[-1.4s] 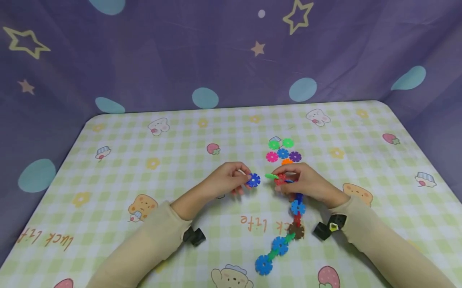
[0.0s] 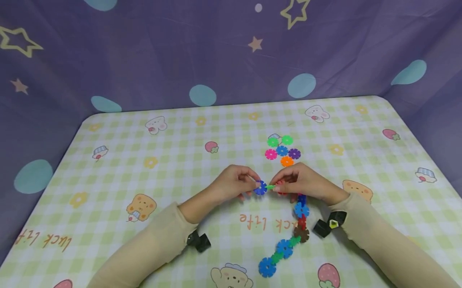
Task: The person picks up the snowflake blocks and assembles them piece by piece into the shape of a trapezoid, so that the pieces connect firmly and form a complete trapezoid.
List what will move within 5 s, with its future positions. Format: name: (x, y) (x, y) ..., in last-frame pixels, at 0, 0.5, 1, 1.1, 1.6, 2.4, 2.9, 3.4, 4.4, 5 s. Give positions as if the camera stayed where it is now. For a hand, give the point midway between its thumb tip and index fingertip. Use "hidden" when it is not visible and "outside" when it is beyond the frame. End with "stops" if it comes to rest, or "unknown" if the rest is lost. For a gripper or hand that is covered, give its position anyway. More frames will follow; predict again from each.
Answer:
multicolored chain of snowflake blocks: (302, 210) (301, 206) (301, 207) (301, 207) (303, 206) (308, 205) (311, 206) stops
dark blue snowflake block: (261, 187) (261, 181) (261, 182) (262, 182) (262, 182) (267, 178) (270, 190) (271, 193) (273, 197) (273, 196)
pink snowflake block: (271, 154) (271, 154) (271, 154) (271, 154) (271, 154) (271, 154) (271, 154) (271, 154) (272, 157) (260, 194)
left hand: (255, 184) (257, 181) (257, 181) (257, 181) (258, 180) (262, 176) (264, 161) (267, 156) (265, 159) (252, 196)
right hand: (268, 187) (268, 181) (269, 181) (269, 181) (270, 180) (273, 181) (277, 188) stops

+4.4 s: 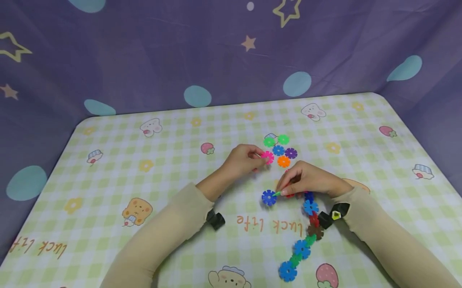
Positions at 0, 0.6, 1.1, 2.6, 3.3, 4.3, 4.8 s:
multicolored chain of snowflake blocks: (310, 207) (311, 207) (308, 204) (296, 211) (296, 212) (293, 215) (294, 217)
dark blue snowflake block: (269, 198) (269, 197) (267, 187) (268, 177) (266, 177) (262, 179) (262, 182)
pink snowflake block: (268, 158) (256, 195) (254, 200) (240, 175) (249, 174) (251, 175) (252, 179)
left hand: (261, 160) (248, 197) (247, 203) (234, 176) (242, 173) (243, 174) (244, 179)
right hand: (275, 193) (275, 192) (274, 184) (264, 180) (262, 180) (258, 182) (259, 185)

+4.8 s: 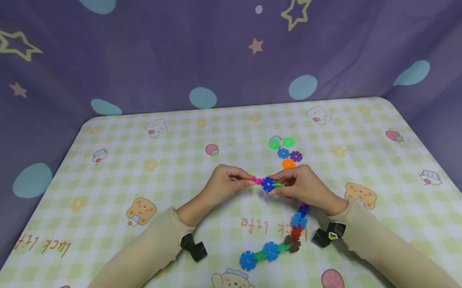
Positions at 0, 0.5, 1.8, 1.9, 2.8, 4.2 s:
multicolored chain of snowflake blocks: (300, 220) (303, 222) (312, 219) (312, 219) (314, 217) (316, 216)
dark blue snowflake block: (268, 184) (267, 188) (278, 185) (278, 185) (279, 192) (279, 199)
pink snowflake block: (258, 181) (258, 185) (268, 183) (269, 182) (268, 190) (269, 198)
light green snowflake block: (274, 144) (274, 144) (275, 144) (274, 145) (274, 145) (243, 188)
left hand: (249, 181) (251, 185) (273, 144) (273, 144) (270, 146) (239, 193)

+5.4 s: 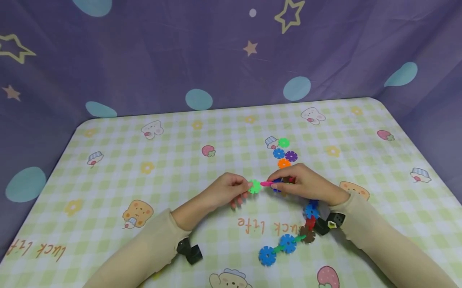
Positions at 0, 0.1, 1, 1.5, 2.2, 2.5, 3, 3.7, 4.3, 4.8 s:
dark blue snowflake block: (277, 186) (277, 186) (277, 189) (277, 189) (277, 188) (277, 189) (275, 198) stops
pink snowflake block: (266, 184) (266, 184) (267, 185) (267, 186) (268, 183) (268, 185) (266, 197) (268, 198) stops
light green snowflake block: (255, 186) (255, 186) (256, 185) (256, 186) (258, 183) (257, 186) (256, 201) (257, 203) stops
left hand: (245, 190) (245, 190) (247, 183) (247, 184) (250, 181) (249, 181) (245, 172) (265, 161) (281, 161) (279, 165)
right hand: (265, 186) (265, 186) (265, 186) (265, 187) (265, 184) (266, 186) (264, 197) (267, 195) stops

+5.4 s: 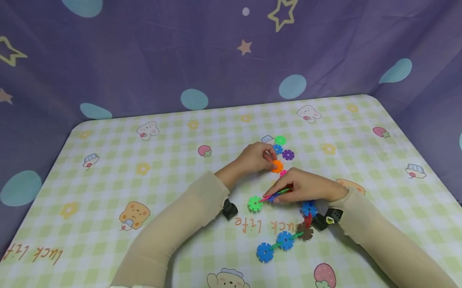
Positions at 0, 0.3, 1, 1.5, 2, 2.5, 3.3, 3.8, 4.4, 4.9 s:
multicolored chain of snowflake blocks: (309, 210) (309, 208) (309, 207) (310, 207) (305, 206) (294, 197) (295, 196) (296, 193) (299, 190) (300, 189)
dark blue snowflake block: (274, 198) (274, 197) (273, 192) (273, 194) (268, 193) (257, 186) (256, 186) (258, 178) (266, 169) (266, 168)
pink snowflake block: (265, 199) (265, 197) (265, 191) (264, 194) (258, 194) (247, 189) (247, 189) (250, 179) (256, 168) (257, 167)
light green snowflake block: (255, 204) (255, 202) (255, 195) (254, 198) (248, 198) (239, 194) (239, 195) (241, 183) (248, 169) (248, 169)
orange snowflake block: (277, 166) (270, 162) (240, 183) (238, 187) (235, 187) (232, 184) (235, 186) (235, 203) (240, 202) (243, 201)
left hand: (271, 164) (264, 163) (232, 183) (230, 187) (228, 187) (224, 183) (227, 185) (228, 202) (234, 203) (238, 202)
right hand: (265, 201) (264, 197) (264, 191) (265, 194) (262, 196) (259, 179) (257, 254) (249, 234) (249, 214) (250, 214)

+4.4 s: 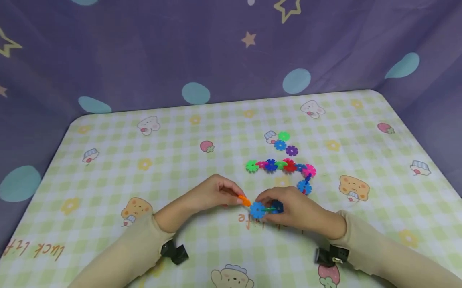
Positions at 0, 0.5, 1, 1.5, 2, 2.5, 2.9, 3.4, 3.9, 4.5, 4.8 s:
orange snowflake block: (245, 200) (247, 199) (250, 202) (250, 204) (250, 206) (250, 211) (252, 214) (252, 213) (255, 209) (256, 209) (257, 216)
light blue snowflake block: (280, 145) (280, 145) (280, 145) (280, 145) (280, 145) (280, 145) (280, 145) (280, 146) (282, 147) (280, 144) (260, 147)
left hand: (238, 200) (242, 199) (245, 201) (243, 203) (244, 204) (255, 152) (274, 145) (274, 146) (274, 147) (270, 141) (251, 146)
right hand: (253, 211) (254, 211) (254, 213) (254, 214) (253, 217) (254, 221) (255, 225) (254, 224) stops

